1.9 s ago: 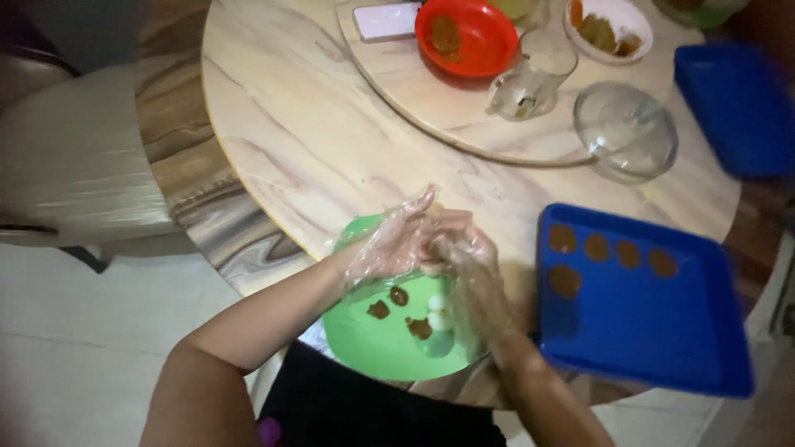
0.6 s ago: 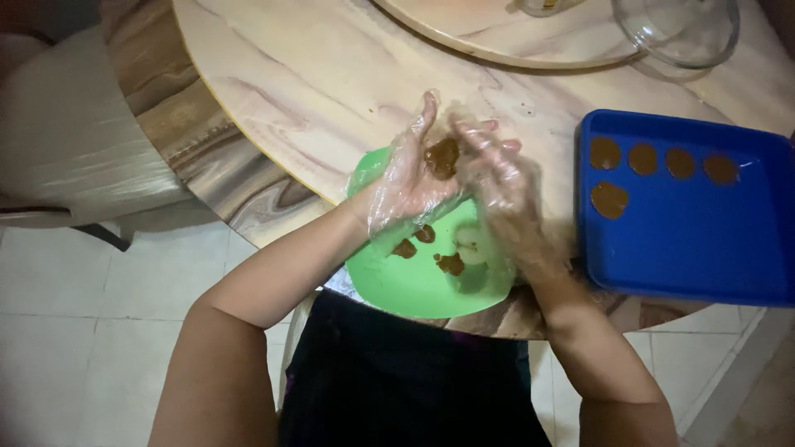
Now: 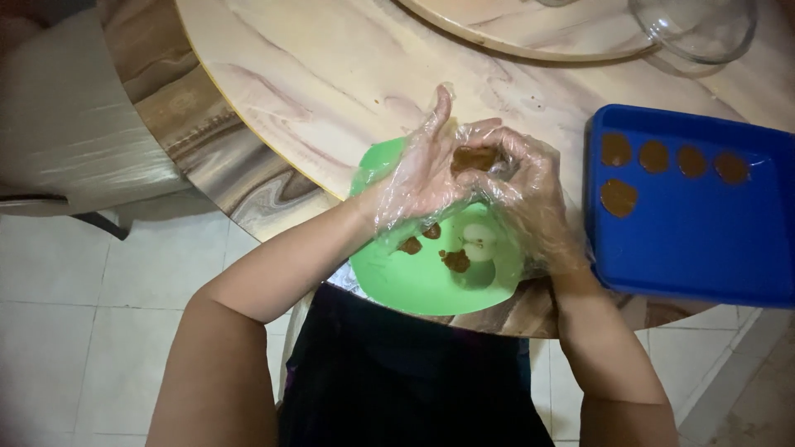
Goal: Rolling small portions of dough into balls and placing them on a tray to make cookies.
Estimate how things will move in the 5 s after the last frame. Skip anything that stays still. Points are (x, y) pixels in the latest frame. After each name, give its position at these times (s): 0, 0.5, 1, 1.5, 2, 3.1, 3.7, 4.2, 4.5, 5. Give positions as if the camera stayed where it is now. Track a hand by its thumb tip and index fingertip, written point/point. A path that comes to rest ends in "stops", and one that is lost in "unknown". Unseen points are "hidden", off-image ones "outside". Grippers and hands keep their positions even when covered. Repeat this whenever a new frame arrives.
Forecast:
brown dough piece: (473, 160) (474, 166) (483, 184) (485, 176) (494, 152) (473, 153) (463, 160) (469, 162) (467, 169) (472, 172)
left hand: (453, 76)/(507, 121) (434, 98)/(499, 114) (454, 95)/(505, 126) (458, 84)/(501, 124) (448, 84)/(511, 125) (452, 86)/(516, 129) (450, 83)/(499, 117) (458, 90)/(504, 129) (468, 86)/(506, 124) (470, 86)/(512, 127)
right hand: (446, 176)/(461, 147) (461, 164)/(466, 157) (472, 133)/(468, 129) (486, 146)/(497, 109) (474, 164)/(473, 136) (469, 171)/(470, 134) (457, 168)/(469, 129) (466, 152)/(467, 132) (474, 145)/(470, 140) (466, 139)/(467, 131)

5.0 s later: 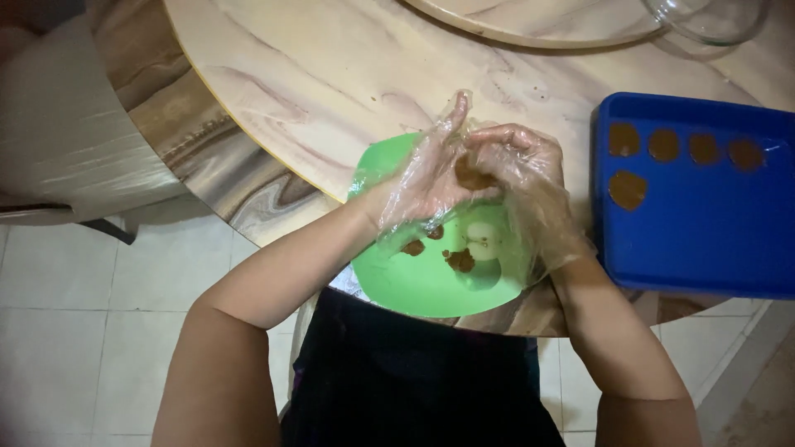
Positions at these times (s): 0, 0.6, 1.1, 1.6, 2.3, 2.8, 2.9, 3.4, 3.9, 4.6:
brown dough piece: (473, 173) (476, 156) (473, 156) (475, 158) (472, 170) (470, 169) (468, 156) (456, 152) (473, 163) (475, 167)
left hand: (468, 84)/(514, 123) (466, 78)/(481, 104) (460, 82)/(492, 111) (451, 85)/(497, 121) (461, 83)/(498, 121) (453, 82)/(496, 117) (450, 82)/(493, 116) (433, 81)/(514, 113) (444, 86)/(511, 126) (463, 81)/(524, 131)
right hand: (466, 138)/(467, 129) (466, 188)/(478, 117) (454, 178)/(466, 127) (450, 177)/(465, 137) (467, 147)/(469, 139) (469, 150)/(467, 132) (467, 167)/(467, 121) (468, 163)/(463, 138) (465, 161)/(465, 136) (474, 158)/(479, 145)

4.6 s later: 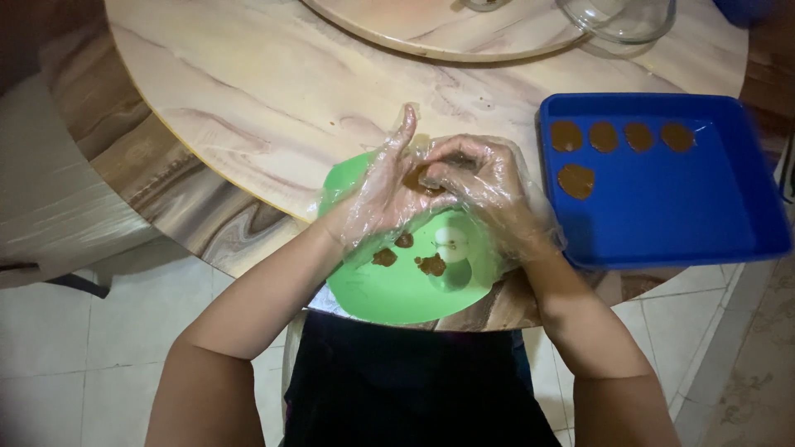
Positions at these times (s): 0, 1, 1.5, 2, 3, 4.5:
left hand: (405, 100)/(471, 139) (417, 99)/(470, 145) (417, 102)/(464, 139) (414, 113)/(465, 150) (416, 120)/(466, 145) (392, 92)/(451, 119)
right hand: (427, 167)/(430, 156) (425, 169)/(422, 151) (429, 166)/(424, 142) (415, 188)/(419, 178) (423, 164)/(420, 157) (423, 168)/(421, 146)

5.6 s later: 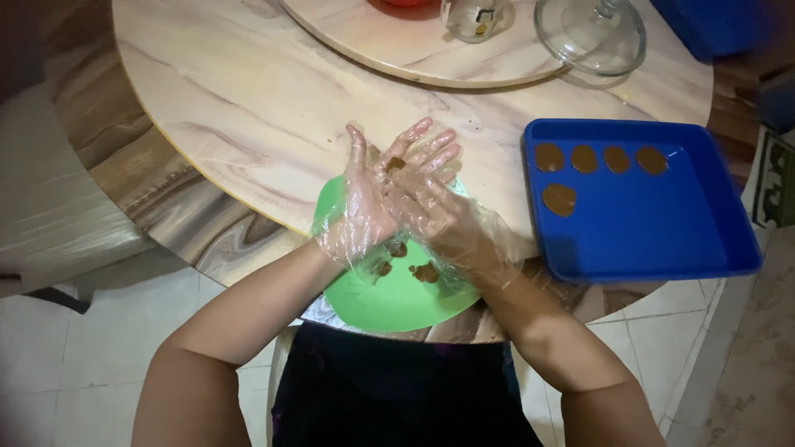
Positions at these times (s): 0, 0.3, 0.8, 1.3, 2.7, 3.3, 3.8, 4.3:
left hand: (350, 131)/(424, 121) (336, 124)/(423, 111) (312, 103)/(407, 93) (336, 115)/(416, 104) (337, 122)/(422, 113) (340, 123)/(422, 111) (341, 122)/(422, 114) (337, 118)/(407, 118)
right hand: (389, 203)/(393, 195) (399, 196)/(397, 189) (400, 198)/(391, 168) (386, 222)/(387, 183) (399, 209)/(407, 207) (395, 212)/(406, 211) (387, 204)/(400, 210) (392, 209)/(398, 210)

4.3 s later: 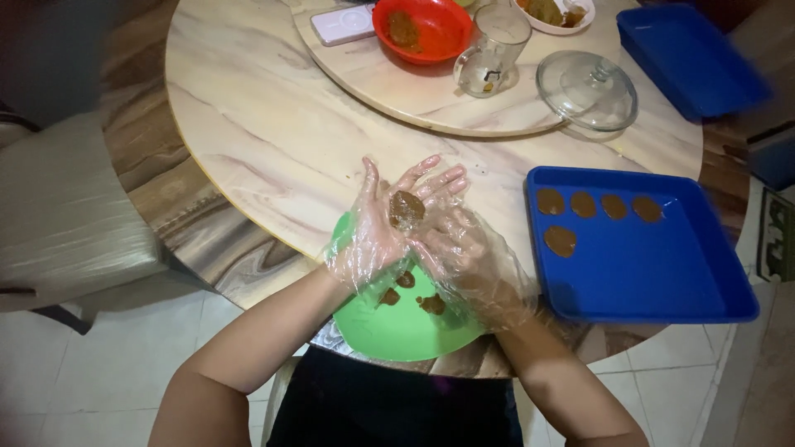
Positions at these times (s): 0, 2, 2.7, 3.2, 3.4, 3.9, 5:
brown dough piece: (406, 210) (393, 201) (399, 207) (392, 202) (396, 194) (419, 199) (402, 206)
left hand: (361, 155)/(421, 158) (345, 151)/(414, 145) (360, 154)/(429, 166) (361, 153)/(430, 161) (369, 138)/(438, 153) (403, 152)/(449, 178) (362, 160)/(421, 160)
right hand: (407, 238)/(412, 239) (793, 193)/(772, 171) (384, 219)/(379, 189) (398, 205)/(386, 190) (394, 197)/(384, 186) (403, 205)/(401, 189) (413, 198)/(409, 185)

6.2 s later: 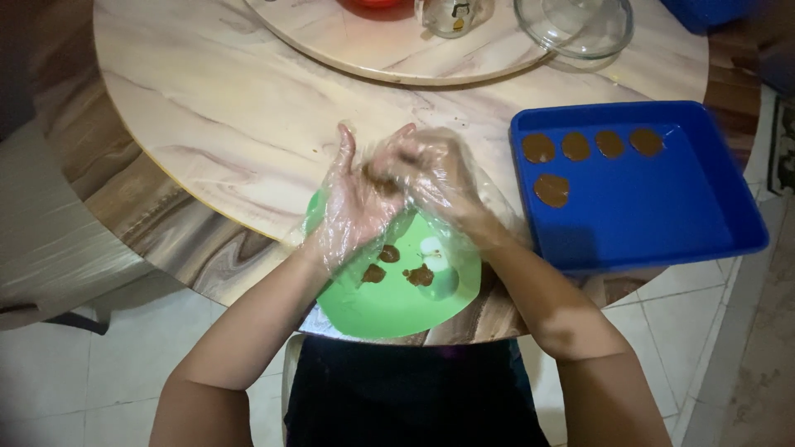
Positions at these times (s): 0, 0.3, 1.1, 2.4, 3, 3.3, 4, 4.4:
brown dough piece: (380, 176) (375, 179) (385, 162) (342, 161) (344, 166) (346, 168) (341, 168) (339, 168)
left hand: (337, 123)/(410, 135) (335, 124)/(410, 121) (338, 120)/(414, 123) (269, 115)/(362, 82) (271, 115)/(376, 83) (279, 113)/(378, 93) stops
right hand: (381, 159)/(383, 166) (383, 171)/(370, 147) (374, 168)/(370, 155) (364, 191)/(334, 140) (365, 178)/(350, 157) (398, 196)/(376, 179) (360, 174)/(339, 153) (357, 171)/(344, 158)

